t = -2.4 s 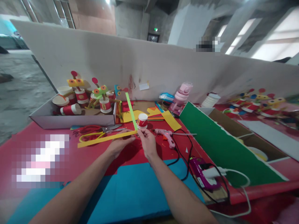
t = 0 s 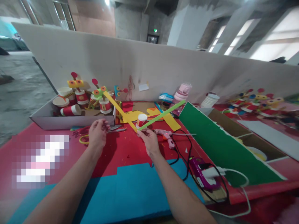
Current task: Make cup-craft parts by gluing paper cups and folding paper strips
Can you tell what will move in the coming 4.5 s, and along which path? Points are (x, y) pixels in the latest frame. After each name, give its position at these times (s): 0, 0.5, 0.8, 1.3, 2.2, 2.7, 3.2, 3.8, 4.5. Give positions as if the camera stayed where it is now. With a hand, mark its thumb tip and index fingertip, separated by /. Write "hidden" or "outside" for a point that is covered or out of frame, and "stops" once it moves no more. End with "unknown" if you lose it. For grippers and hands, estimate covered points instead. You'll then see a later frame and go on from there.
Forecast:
joined yellow and green paper strips: (138, 131) (133, 133) (131, 135) stops
left hand: (105, 118)/(105, 121) (132, 134)/(131, 136) (131, 133)/(130, 135) (131, 132)/(129, 135) (133, 135)/(131, 136) (133, 135)/(132, 135) (132, 135)/(131, 134) (133, 136)/(131, 137) (131, 136)/(129, 138)
right hand: (139, 131)/(138, 131) (134, 133)/(133, 133) (133, 135)/(131, 134) (133, 135)/(132, 135) (134, 135)/(134, 135) (133, 134)/(133, 133) (134, 133)/(133, 133) (133, 135)/(133, 134) (139, 132)/(138, 130)

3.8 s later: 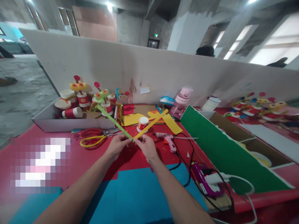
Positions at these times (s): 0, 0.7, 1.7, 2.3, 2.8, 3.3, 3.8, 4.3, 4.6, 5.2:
joined yellow and green paper strips: (133, 140) (132, 138) (136, 136) (133, 139) (134, 138) (133, 138) (133, 138) (133, 138) (130, 136) (127, 134)
left hand: (134, 139)/(133, 141) (133, 139)/(131, 141) (136, 141)/(136, 139) (133, 137)/(132, 139) (134, 138)/(134, 140) (134, 138)/(134, 140) (134, 138)/(133, 141) (134, 138)/(132, 141) (131, 136)/(129, 138) (128, 134)/(127, 137)
right hand: (134, 138)/(134, 138) (141, 135)/(139, 133) (137, 136)/(137, 136) (134, 138)/(135, 139) (135, 137)/(135, 138) (134, 138)/(134, 139) (134, 138)/(134, 140) (134, 138)/(133, 140) (148, 130)/(147, 134) (178, 125)/(171, 127)

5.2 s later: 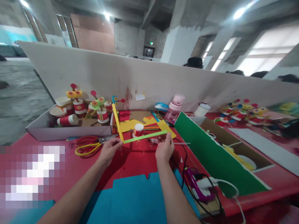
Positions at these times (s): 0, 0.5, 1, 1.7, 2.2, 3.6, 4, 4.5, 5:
joined yellow and green paper strips: (123, 142) (127, 144) (128, 146) (128, 146) (132, 143) (131, 143) (128, 146) stops
left hand: (124, 141)/(122, 144) (128, 144)/(127, 146) (129, 145)/(127, 147) (129, 147)/(127, 147) (132, 149)/(131, 145) (126, 142)/(126, 144) (129, 145)/(128, 148) (126, 142)/(125, 146) (128, 144)/(127, 146)
right hand: (170, 133)/(164, 134) (129, 145)/(129, 144) (129, 145)/(129, 145) (130, 144)/(129, 145) (134, 142)/(132, 143) (132, 143)/(131, 145) (129, 146)/(129, 145) stops

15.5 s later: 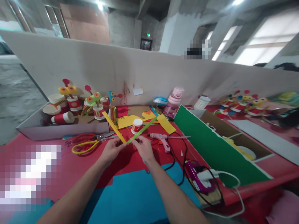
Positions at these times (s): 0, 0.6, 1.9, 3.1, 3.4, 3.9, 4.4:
joined yellow and green paper strips: (127, 144) (125, 145) (134, 138) (128, 140) stops
left hand: (129, 144)/(128, 143) (127, 146)/(124, 147) (112, 131)/(112, 134) (128, 142)/(127, 143) stops
right hand: (131, 139)/(131, 141) (163, 125)/(161, 127) (135, 137)/(134, 138) (129, 141)/(128, 141) (132, 140)/(131, 139) (129, 141)/(129, 140) (128, 142)/(128, 139)

